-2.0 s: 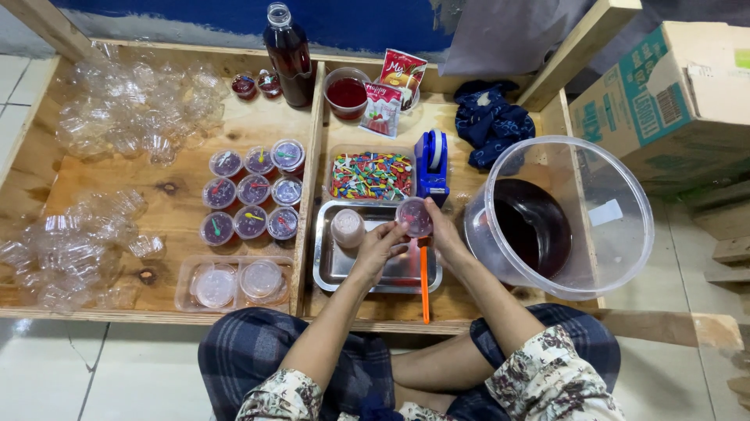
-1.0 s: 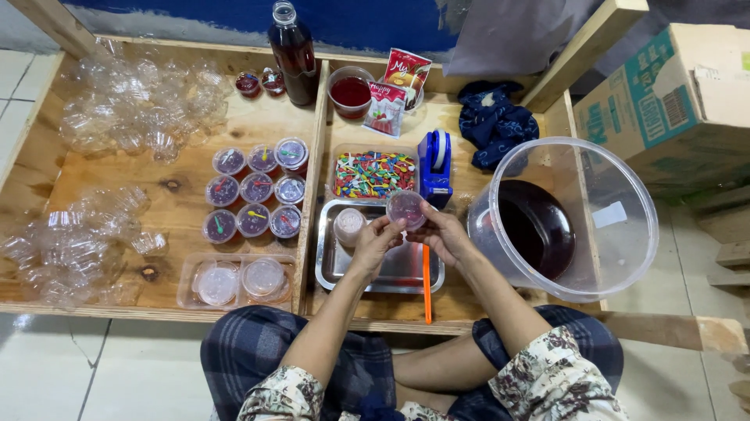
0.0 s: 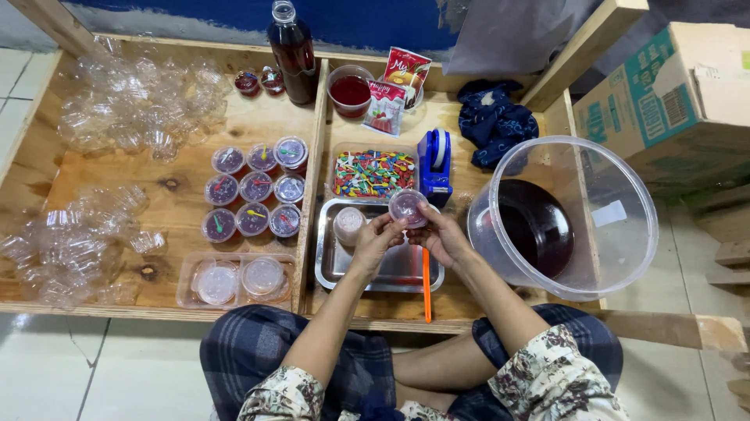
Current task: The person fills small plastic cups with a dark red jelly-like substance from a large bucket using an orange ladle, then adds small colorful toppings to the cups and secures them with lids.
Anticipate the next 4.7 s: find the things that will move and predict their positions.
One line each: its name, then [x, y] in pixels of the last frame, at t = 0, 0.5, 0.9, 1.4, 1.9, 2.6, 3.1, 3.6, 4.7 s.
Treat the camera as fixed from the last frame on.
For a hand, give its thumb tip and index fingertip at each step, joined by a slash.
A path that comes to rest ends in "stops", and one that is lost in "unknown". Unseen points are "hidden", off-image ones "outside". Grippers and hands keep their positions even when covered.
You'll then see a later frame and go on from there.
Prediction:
lidded cup of red jelly: [408, 209] [403, 207] [393, 198] [388, 198] [360, 198] [278, 206] [289, 204] [304, 205] [306, 202]
tiny green plastic spoon: hidden hidden hidden hidden hidden hidden [403, 174] [306, 199] [295, 199]
left hand: [407, 219]/[397, 215] [409, 220]/[393, 209] [399, 208]/[377, 198] [397, 203]/[373, 195] [371, 199]/[345, 191] [298, 200]/[288, 198] [315, 200]/[296, 192] [326, 204]/[313, 196] [312, 206]/[302, 198]
right hand: [419, 201]/[415, 214] [407, 213]/[405, 212] [423, 201]/[423, 188] [403, 213]/[405, 198] [415, 215]/[407, 205] [415, 202]/[406, 195] [412, 172]/[414, 167] [328, 188]/[336, 185] [350, 192]/[345, 185]

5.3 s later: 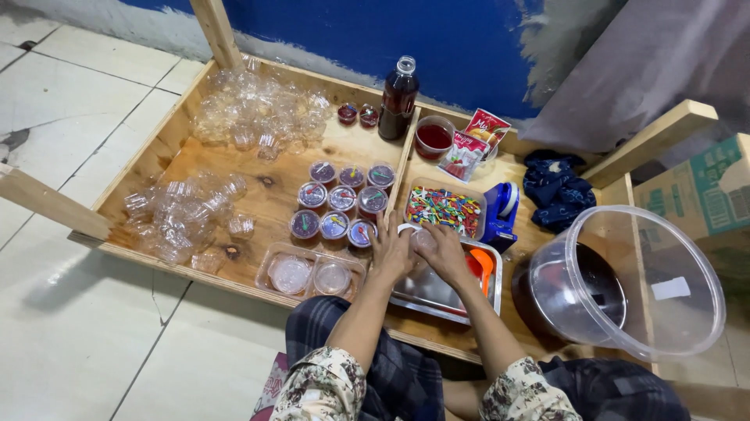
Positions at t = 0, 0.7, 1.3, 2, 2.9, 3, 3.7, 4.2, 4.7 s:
clear plastic cup without lid: [418, 241] [446, 234] [445, 240] [443, 228] [451, 233] [452, 233] [453, 237] [443, 257] [443, 257]
orange ladle: [485, 278] [485, 278] [480, 280] [647, 258] [566, 243] [564, 243] [550, 250] [538, 256] hidden
left hand: [415, 260]/[411, 231] [455, 253]/[441, 216] [464, 257]/[444, 221] [459, 243]/[431, 212] [468, 251]/[440, 215] [468, 250]/[440, 215] [468, 253]/[442, 217] [457, 267]/[427, 239] [457, 270]/[431, 239]
right hand: [414, 250]/[421, 223] [467, 236]/[463, 230] [465, 289]/[474, 293] [632, 285]/[630, 270] [570, 251]/[564, 257] [571, 259]/[566, 266] [555, 242]/[551, 248] [540, 267]/[538, 266] [570, 253]/[564, 259]

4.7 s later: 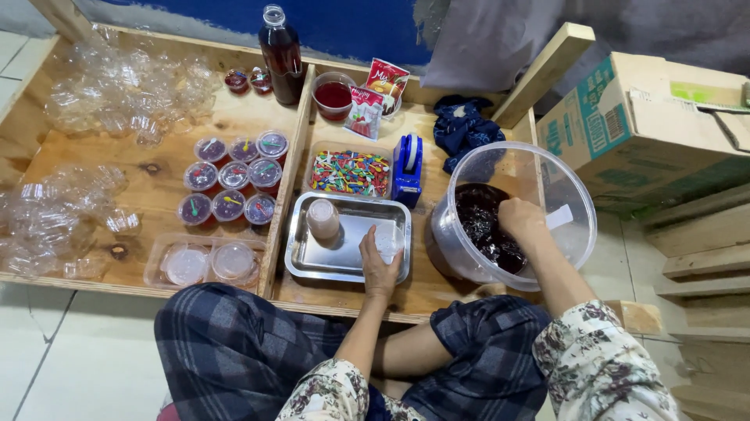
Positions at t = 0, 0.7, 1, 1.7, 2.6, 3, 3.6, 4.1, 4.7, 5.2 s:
right hand: [511, 215]/[508, 221] [503, 209]/[500, 213] [483, 237]/[485, 238] [486, 230]/[484, 233] [471, 237]/[473, 238] [498, 210]/[495, 215] [472, 216]/[473, 219] [487, 231]/[486, 238] [504, 210]/[502, 214] [463, 215]/[468, 215]

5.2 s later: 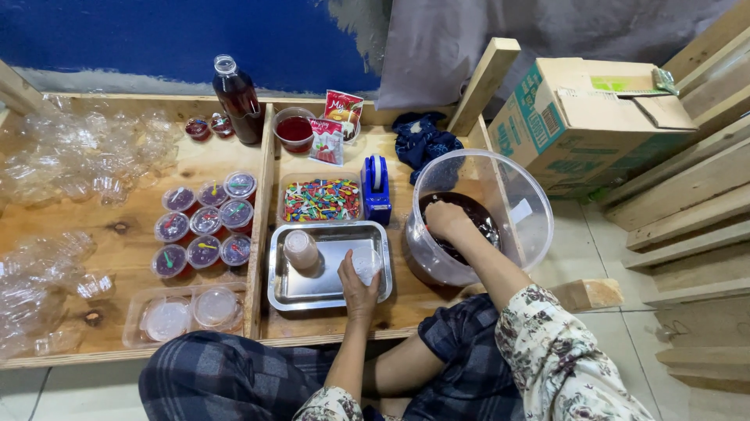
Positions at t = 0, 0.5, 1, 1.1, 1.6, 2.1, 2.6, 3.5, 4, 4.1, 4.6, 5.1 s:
orange ladle: hidden hidden hidden hidden hidden hidden [434, 212] [438, 213] hidden hidden hidden [429, 237]
right hand: [431, 222]/[436, 221] [456, 236]/[457, 239] [452, 209]/[451, 211] [458, 210]/[456, 215] [434, 224]/[436, 224] [453, 233]/[454, 236] [446, 211]/[444, 214] [443, 210]/[446, 209] [440, 245]/[441, 248] [433, 242]/[433, 244] [462, 211]/[460, 214] [432, 248]/[431, 244]

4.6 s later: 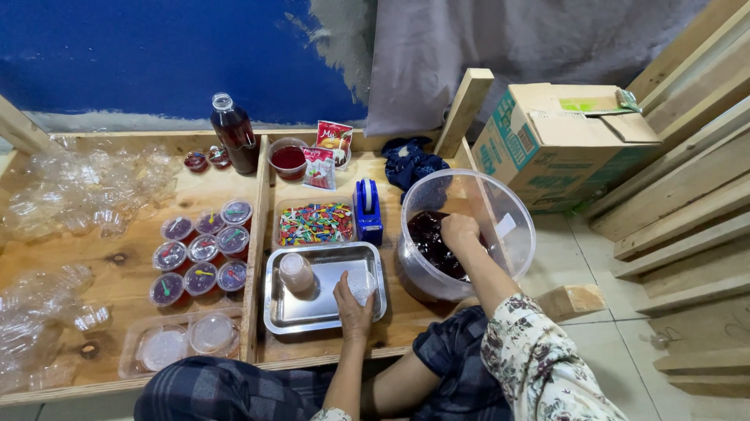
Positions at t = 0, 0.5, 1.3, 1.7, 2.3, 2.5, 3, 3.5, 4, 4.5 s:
clear plastic cup without lid: [361, 284] [361, 284] [362, 283] [362, 283] [369, 270] [382, 251] [383, 234] stops
orange ladle: hidden [424, 252] [452, 216] [454, 221] [481, 217] [487, 216] [437, 222] [464, 216] [456, 233] [477, 214]
left hand: [374, 292]/[345, 271] [374, 291]/[346, 269] [374, 292]/[349, 269] [376, 291]/[347, 268] [385, 280]/[351, 258] [401, 262]/[363, 236] [404, 245]/[367, 219] stops
right hand: [455, 227]/[453, 230] [427, 263]/[426, 259] [458, 204]/[454, 202] [461, 202]/[456, 199] [544, 198]/[531, 197] [561, 206]/[547, 202] [480, 227]/[474, 221] [535, 231]/[525, 222] [467, 212]/[468, 214] [536, 201]/[524, 200]

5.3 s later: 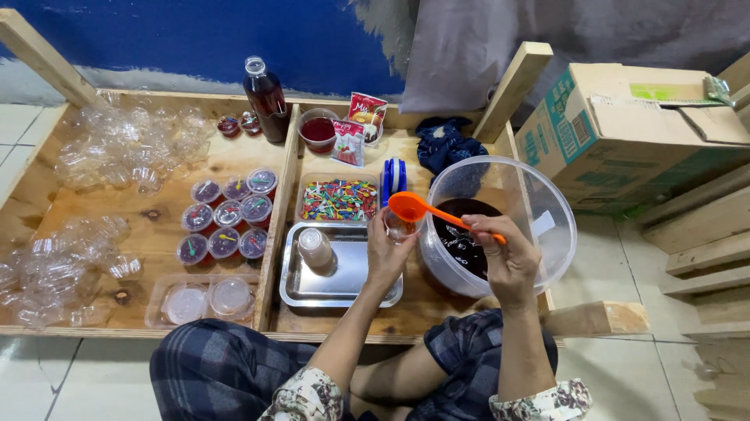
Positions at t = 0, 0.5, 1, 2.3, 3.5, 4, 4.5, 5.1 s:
orange ladle: [443, 216] [528, 204] [478, 218] [434, 225] [503, 218] [488, 222] [437, 226] [501, 223]
right hand: [480, 228]/[474, 230] [595, 220]/[586, 212] [517, 201]/[509, 199] [470, 261]/[461, 255] [579, 211]/[561, 211] [574, 235]/[556, 232] [474, 258]/[467, 250] [545, 206]/[537, 210]

